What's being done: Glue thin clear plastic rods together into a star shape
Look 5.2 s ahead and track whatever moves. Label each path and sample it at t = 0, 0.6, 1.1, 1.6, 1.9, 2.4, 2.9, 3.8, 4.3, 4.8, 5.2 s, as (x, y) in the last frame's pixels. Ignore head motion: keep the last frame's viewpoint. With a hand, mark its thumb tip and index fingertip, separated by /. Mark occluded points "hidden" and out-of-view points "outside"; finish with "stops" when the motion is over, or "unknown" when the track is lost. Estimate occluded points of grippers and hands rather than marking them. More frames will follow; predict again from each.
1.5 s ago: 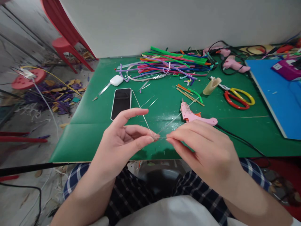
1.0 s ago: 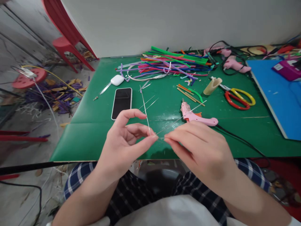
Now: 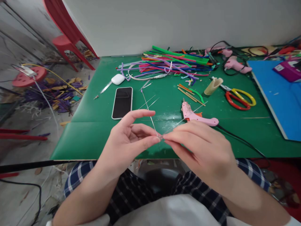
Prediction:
star of thin clear plastic rods: (161, 137) (161, 137) (162, 135) (158, 134) (159, 135) (148, 120) (144, 119) (144, 121) (144, 121) (145, 121) (143, 119)
left hand: (159, 137)/(153, 114) (160, 137)/(154, 116) (162, 135)/(157, 116) (158, 131)/(145, 121) (158, 132)/(143, 124) (148, 119)/(135, 112) (145, 116)/(132, 110) (144, 120)/(125, 122) (144, 120)/(125, 122) (143, 122)/(131, 110) (140, 119)/(127, 117)
right hand: (170, 137)/(166, 140) (171, 136)/(167, 140) (170, 135)/(165, 139) (172, 135)/(172, 140) (173, 134)/(173, 139) (198, 110)/(195, 107) (182, 118)/(180, 120) (184, 113)/(181, 116) (184, 114)/(182, 116) (187, 112)/(185, 114) (193, 113)/(194, 101)

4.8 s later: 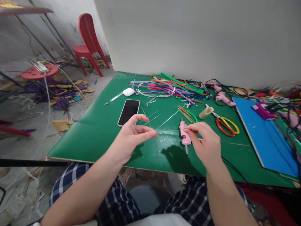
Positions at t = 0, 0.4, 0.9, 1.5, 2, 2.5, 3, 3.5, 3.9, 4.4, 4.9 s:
star of thin clear plastic rods: (156, 131) (154, 130) (157, 136) (160, 130) (156, 135) (154, 139) (155, 139) (158, 140) (158, 135) (161, 132) (163, 135)
left hand: (156, 132)/(147, 122) (154, 130)/(144, 126) (159, 136)/(155, 133) (163, 139)/(165, 127) (157, 137)/(157, 134) (155, 142)/(153, 140) (156, 142)/(155, 138) (157, 142)/(156, 141) (160, 137)/(157, 131) (162, 135)/(160, 131) (163, 136)/(162, 135)
right hand: (186, 129)/(185, 131) (191, 131)/(192, 123) (183, 136)/(183, 121) (178, 122)/(176, 126) (160, 138)/(155, 135) (157, 142)/(155, 144) (158, 139)/(156, 142) (161, 138)/(159, 138) (161, 139)/(157, 135) (162, 133)/(163, 132) (163, 135)/(164, 134)

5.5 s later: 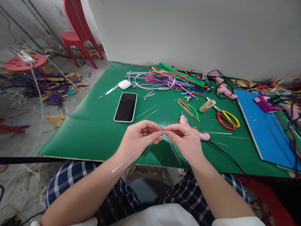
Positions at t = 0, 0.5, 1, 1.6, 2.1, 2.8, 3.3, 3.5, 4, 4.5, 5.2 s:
star of thin clear plastic rods: (163, 131) (171, 125) (168, 129) (170, 127) (164, 129) (180, 118) (192, 117) (191, 119) (183, 124) (178, 124) (175, 124)
left hand: (164, 132)/(161, 130) (158, 129)/(156, 126) (166, 132)/(166, 130) (168, 141)/(167, 147) (166, 132)/(164, 131) (152, 127)/(154, 121) (163, 135)/(166, 136) (163, 139)/(162, 140) (157, 131)/(153, 141) (156, 130)/(159, 128) (145, 138)/(150, 139)
right hand: (164, 131)/(163, 130) (172, 122)/(172, 123) (167, 125)/(167, 125) (170, 123)/(170, 123) (164, 128)/(165, 130) (180, 118)/(182, 118) (194, 115)/(196, 116) (195, 117)/(195, 118) (185, 119)/(186, 120) (180, 121)/(182, 121) (176, 123)/(177, 123)

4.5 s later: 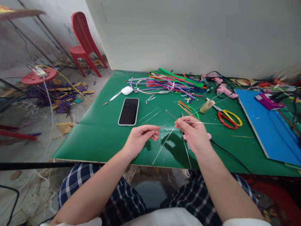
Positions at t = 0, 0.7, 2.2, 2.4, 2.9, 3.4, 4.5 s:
star of thin clear plastic rods: (177, 124) (174, 125) (162, 131) (160, 130) (162, 133) (162, 135) (164, 136)
left hand: (156, 131)/(160, 129) (147, 139)/(151, 140) (161, 131)/(159, 130) (159, 130)/(159, 129) (162, 133)/(161, 132) (161, 137)/(161, 136) (161, 137)/(161, 136)
right hand: (178, 121)/(180, 121) (175, 123)/(176, 124) (164, 131)/(162, 133) (167, 130)/(163, 130) (165, 132)/(161, 133) (187, 122)/(182, 128) (165, 134)/(165, 135)

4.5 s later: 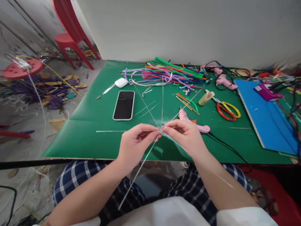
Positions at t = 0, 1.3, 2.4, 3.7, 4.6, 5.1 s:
star of thin clear plastic rods: (161, 130) (162, 138) (164, 149) (160, 142) (155, 132) (157, 130)
left hand: (158, 132)/(158, 131) (161, 143)/(162, 141) (157, 148)/(166, 146) (149, 138)/(155, 137) (144, 134)/(150, 124) (128, 126)/(134, 128)
right hand: (163, 129)/(162, 130) (166, 141)/(163, 140) (167, 149)/(163, 149) (169, 139)/(166, 141) (165, 135)/(161, 133) (166, 130)/(161, 130)

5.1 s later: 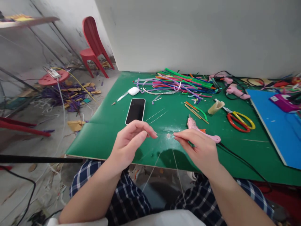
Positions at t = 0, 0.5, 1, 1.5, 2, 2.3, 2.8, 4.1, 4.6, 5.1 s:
star of thin clear plastic rods: (169, 136) (168, 135) (168, 134) (168, 134) (170, 131) (168, 132) (165, 125) (164, 131) stops
pink hot glue gun: (197, 130) (197, 130) (197, 130) (197, 130) (197, 130) (197, 130) (198, 132) (184, 163) stops
left hand: (146, 131)/(151, 134) (147, 132)/(149, 147) (153, 129)/(158, 130) (156, 131)/(157, 139) (156, 130)/(159, 127) (161, 135)/(164, 128) (159, 129)/(163, 124) (158, 133)/(161, 132) (157, 134)/(160, 134) (157, 135)/(161, 136)
right hand: (178, 137)/(173, 137) (177, 136)/(173, 136) (177, 136)/(174, 136) (177, 136)/(173, 136) (177, 133)/(174, 134) (177, 134)/(173, 132) (200, 139)/(198, 128) (191, 158)/(184, 155) stops

